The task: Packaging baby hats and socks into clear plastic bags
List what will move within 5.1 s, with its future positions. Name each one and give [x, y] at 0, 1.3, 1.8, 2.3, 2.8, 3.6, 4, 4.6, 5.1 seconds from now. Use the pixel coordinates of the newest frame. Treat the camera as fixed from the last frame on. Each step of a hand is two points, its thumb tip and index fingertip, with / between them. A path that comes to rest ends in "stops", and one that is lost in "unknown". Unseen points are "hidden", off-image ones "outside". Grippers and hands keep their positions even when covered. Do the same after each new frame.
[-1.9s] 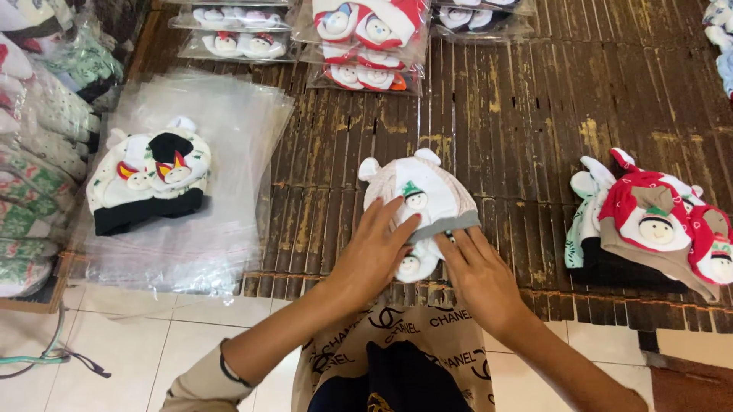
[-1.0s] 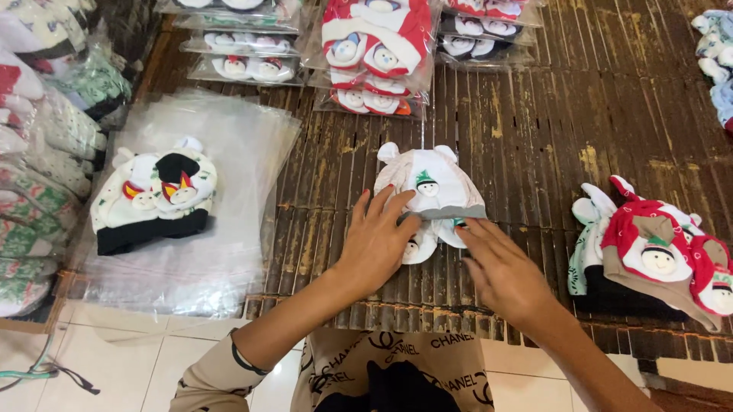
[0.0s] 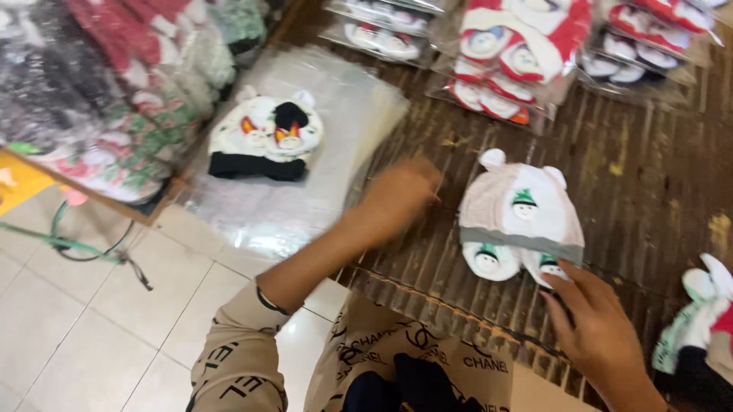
pale pink and white baby hat with matching socks: [522, 220] [522, 220] [522, 220] [519, 223] [548, 285] [555, 277] [685, 316] [554, 281] [535, 276]
clear plastic bag: hidden [343, 122] [451, 168] [456, 167] [500, 198] [487, 197] [484, 192] [475, 183] [487, 191]
left hand: [430, 200]/[429, 189] [353, 108]/[348, 109] [459, 214]/[460, 204] [464, 202]/[459, 197] [539, 263]/[533, 254] [537, 253]/[553, 244] [527, 233]/[541, 236] [519, 229]/[541, 222] [540, 228]/[552, 229]
right hand: [550, 304]/[549, 277] [324, 186]/[346, 165] [530, 184]/[531, 188] [549, 245]/[569, 238] [589, 283]/[610, 256] [549, 325]/[552, 291] [667, 383]/[706, 351] [572, 317]/[575, 288] [549, 318]/[547, 289]

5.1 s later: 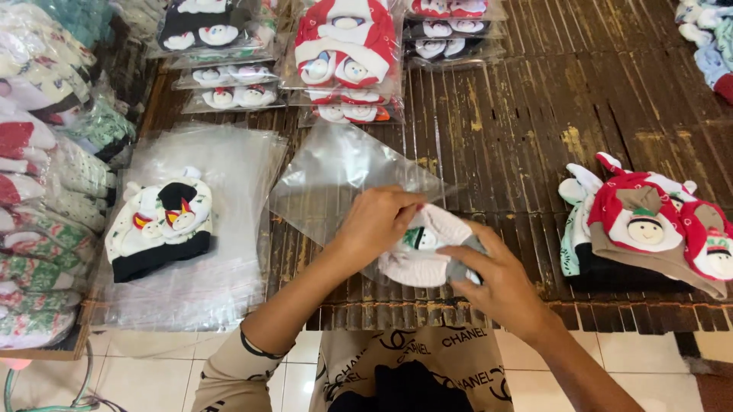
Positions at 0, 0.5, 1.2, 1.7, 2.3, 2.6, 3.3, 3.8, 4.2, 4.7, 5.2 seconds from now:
pale pink and white baby hat with matching socks: [428, 247] [446, 244] [473, 220] [426, 238] [414, 233] [422, 235] [395, 187] [382, 188] [392, 178] [389, 182] [400, 182]
clear plastic bag: [357, 195] [371, 176] [424, 179] [387, 205] [391, 203] [395, 202] [396, 193] [390, 203] [401, 198] [399, 202] [402, 185]
left hand: [412, 206]/[424, 202] [434, 217]/[445, 204] [456, 269]/[464, 227] [466, 272]/[475, 237] [455, 250]/[448, 216] [452, 259]/[451, 225] [458, 247]/[463, 219] [402, 279]/[397, 246] [359, 235]/[362, 238] [351, 243]/[352, 240] [337, 215]/[338, 216]
right hand: [453, 277]/[441, 254] [450, 280]/[443, 251] [482, 272]/[487, 240] [463, 293]/[464, 256] [436, 311]/[449, 248] [451, 304]/[456, 268] [400, 244]/[401, 213] [439, 306]/[422, 262] [473, 186]/[473, 191] [467, 200]/[467, 208] [476, 204]/[474, 203]

